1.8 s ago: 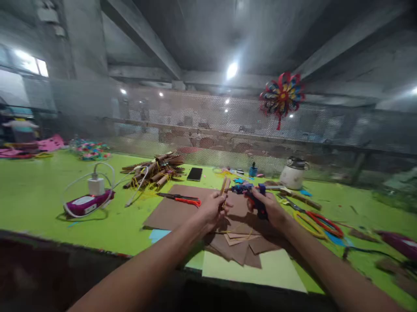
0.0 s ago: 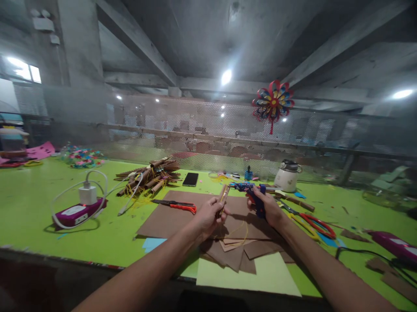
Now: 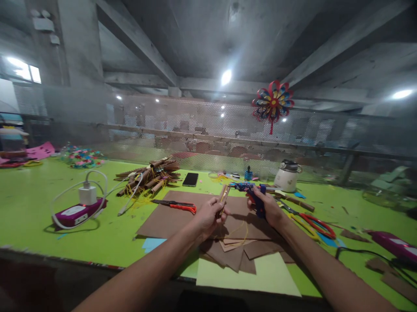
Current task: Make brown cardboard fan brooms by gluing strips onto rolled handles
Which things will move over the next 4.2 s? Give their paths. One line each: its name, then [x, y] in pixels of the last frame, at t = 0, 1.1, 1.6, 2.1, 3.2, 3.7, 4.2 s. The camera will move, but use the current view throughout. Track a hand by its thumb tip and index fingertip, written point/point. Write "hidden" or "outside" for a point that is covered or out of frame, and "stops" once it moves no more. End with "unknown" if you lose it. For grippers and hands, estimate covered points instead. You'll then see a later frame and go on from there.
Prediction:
right hand: [255, 188]/[249, 195] [256, 188]/[251, 196] [255, 189]/[251, 199] [254, 191]/[250, 201] [253, 193]/[247, 202] [249, 194]/[242, 205] [253, 191]/[245, 202]

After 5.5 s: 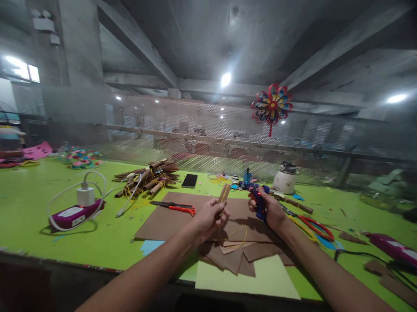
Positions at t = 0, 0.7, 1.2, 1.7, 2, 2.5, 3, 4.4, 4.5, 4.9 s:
blue hot glue gun: [256, 193] [255, 197] [252, 212] [268, 217] stops
rolled brown cardboard handle with yellow string: [222, 199] [218, 200] [220, 202] [223, 206] [223, 209] [224, 208] stops
left hand: [226, 204]/[223, 206] [223, 204]/[221, 206] [224, 206]/[222, 208] [226, 213]/[226, 214] [225, 211]/[224, 214] [228, 204]/[227, 213] [229, 206]/[227, 215] [229, 210]/[228, 213] stops
right hand: [260, 188]/[252, 198] [250, 202]/[253, 202] [251, 202]/[250, 198] [225, 195]/[231, 186] [227, 197]/[230, 190] [227, 197]/[229, 192] [229, 196]/[230, 192] [229, 197]/[230, 191] [227, 201]/[230, 190] [225, 205]/[228, 188]

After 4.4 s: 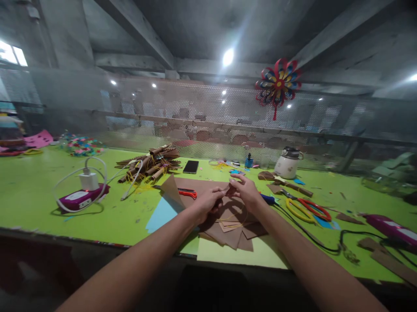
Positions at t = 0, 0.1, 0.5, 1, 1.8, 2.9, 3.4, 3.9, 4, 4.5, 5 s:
blue hot glue gun: [267, 198] [267, 198] [267, 198] [267, 198] [267, 198] [267, 198] [267, 198] [254, 193] [256, 188] [267, 182] [248, 200]
rolled brown cardboard handle with yellow string: [225, 192] [225, 192] [226, 190] [226, 193] [228, 199] [225, 199] [217, 193] stops
left hand: [227, 193]/[227, 196] [227, 193]/[227, 196] [227, 193]/[226, 197] [226, 191]/[228, 198] [231, 196]/[231, 203] [225, 191]/[224, 193] [218, 186]/[218, 187] [216, 185]/[216, 187] [216, 185]/[215, 187] [215, 188]/[214, 190] [217, 189]/[216, 191]
right hand: [228, 181]/[229, 175] [226, 184]/[229, 174] [224, 188]/[228, 173] [227, 183]/[230, 176] [231, 181]/[232, 174] [231, 177]/[231, 178] unknown

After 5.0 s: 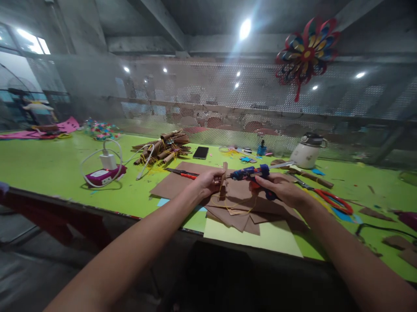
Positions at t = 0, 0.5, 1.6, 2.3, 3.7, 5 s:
blue hot glue gun: [255, 176] [255, 172] [252, 171] [248, 176] stops
left hand: [225, 173]/[224, 175] [225, 174]/[225, 175] [226, 174]/[225, 175] [227, 176]/[228, 178] [228, 177]/[229, 178] [230, 178]/[231, 180]

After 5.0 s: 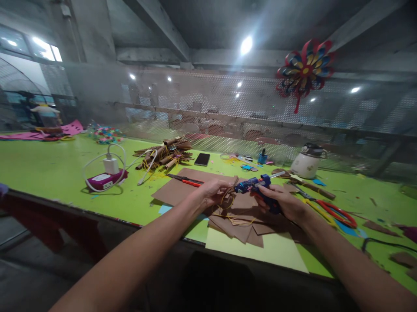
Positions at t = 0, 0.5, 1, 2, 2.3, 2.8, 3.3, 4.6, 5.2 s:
blue hot glue gun: [257, 186] [256, 188] [257, 187] [263, 184] [265, 182] [277, 176] [271, 183] [284, 190] [284, 190]
rolled brown cardboard handle with yellow string: [230, 191] [230, 191] [230, 190] [231, 188] [232, 188] [231, 187] [229, 187] [226, 181] [225, 183]
left hand: [233, 186]/[234, 188] [233, 186]/[235, 188] [232, 185]/[234, 187] [233, 185]/[234, 187] [234, 185]/[233, 187] [232, 184]/[231, 185] [230, 181]/[228, 184] [230, 178]/[228, 181] [227, 180]/[226, 180]
right hand: [261, 189]/[256, 198] [261, 191]/[257, 200] [261, 190]/[257, 200] [264, 187]/[264, 199] [266, 185]/[264, 197] [276, 178]/[270, 187] [267, 191]/[272, 188] [229, 189]/[231, 172] [228, 193]/[229, 175]

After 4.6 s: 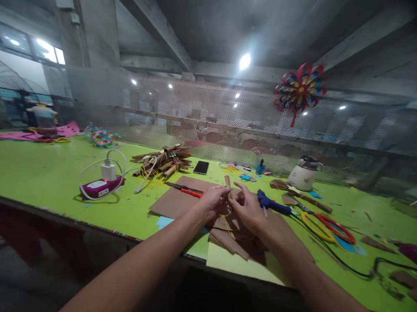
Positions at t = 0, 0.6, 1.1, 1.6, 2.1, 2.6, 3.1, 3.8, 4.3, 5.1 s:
right hand: [231, 200]/[233, 183] [230, 205]/[230, 186] [230, 199]/[231, 187] [233, 198]/[233, 187] [252, 182]/[251, 190] [255, 179]/[256, 190] [247, 185]/[248, 177] [233, 194]/[233, 180] [247, 186]/[248, 180] [234, 192]/[235, 179]

